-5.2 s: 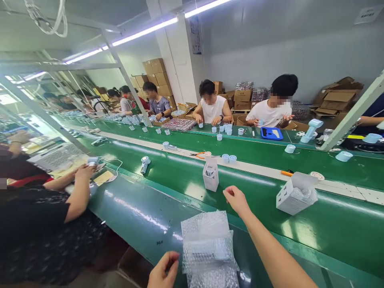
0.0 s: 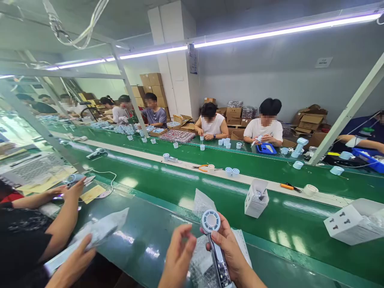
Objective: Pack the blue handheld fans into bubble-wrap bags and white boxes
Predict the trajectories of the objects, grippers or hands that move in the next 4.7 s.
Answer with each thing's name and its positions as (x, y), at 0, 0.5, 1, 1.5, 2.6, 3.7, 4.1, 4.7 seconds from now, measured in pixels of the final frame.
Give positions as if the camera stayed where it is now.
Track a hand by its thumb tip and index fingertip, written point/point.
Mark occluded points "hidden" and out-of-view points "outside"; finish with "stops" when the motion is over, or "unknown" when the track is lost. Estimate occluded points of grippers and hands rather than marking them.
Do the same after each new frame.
light blue handheld fan: (215, 242) (219, 264) (214, 284) outside outside outside outside outside
bubble-wrap bag: (203, 205) (198, 228) (194, 235) (189, 233) (200, 234) (196, 276) outside outside
left hand: (199, 242)/(196, 228) (199, 238)/(195, 229) (193, 240)/(194, 240) (191, 256)/(195, 257) (196, 281)/outside outside unknown
right hand: (213, 231)/(215, 214) (216, 255)/(212, 228) (211, 281)/(209, 239) outside/(211, 252) (212, 277)/(219, 263) outside outside outside

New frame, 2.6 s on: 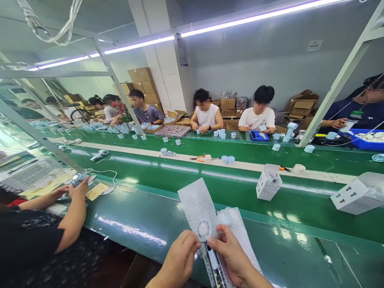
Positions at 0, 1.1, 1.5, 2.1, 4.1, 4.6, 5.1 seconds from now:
light blue handheld fan: (210, 251) outside outside outside outside hidden hidden
bubble-wrap bag: (198, 210) (197, 242) (236, 254) outside outside hidden hidden
left hand: (197, 244)/(201, 251) outside unknown
right hand: (209, 240)/(215, 231) outside outside outside outside outside outside

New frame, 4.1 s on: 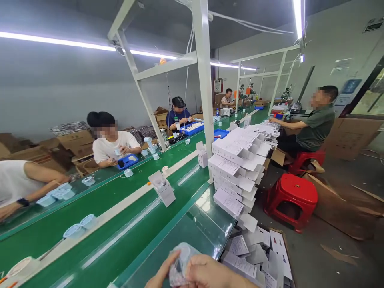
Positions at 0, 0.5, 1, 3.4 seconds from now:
white cardboard box: (252, 238) (246, 223) (207, 243) (59, 272)
right hand: (183, 276)/(184, 277) (232, 213)/(241, 220) (212, 250)/(217, 243) outside

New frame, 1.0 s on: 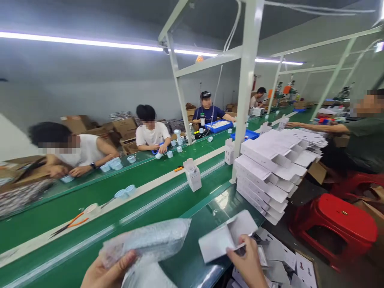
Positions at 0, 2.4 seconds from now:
white cardboard box: (227, 237) (113, 219)
right hand: (229, 245)/(234, 241) (143, 248)/(143, 250)

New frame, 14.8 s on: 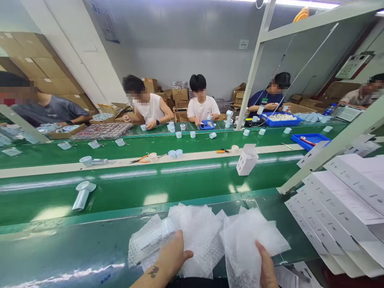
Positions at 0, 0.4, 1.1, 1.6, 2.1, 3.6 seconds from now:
stack of bubble-wrap bags: (251, 244) (239, 244) (195, 235) stops
bubble-wrap bag: hidden hidden outside outside (195, 225) (192, 230)
blue fan in bubble wrap: (152, 239) (152, 239) (152, 239) (152, 239) (160, 229) (168, 221)
left hand: (186, 249)/(183, 238) (195, 262)/(208, 244) (204, 264)/(214, 232) (202, 267)/(205, 222) (156, 241)/(158, 226) (162, 234)/(164, 218)
right hand: (253, 239)/(250, 239) (250, 236)/(242, 234) outside outside (200, 209)/(200, 210) (184, 236)/(181, 228)

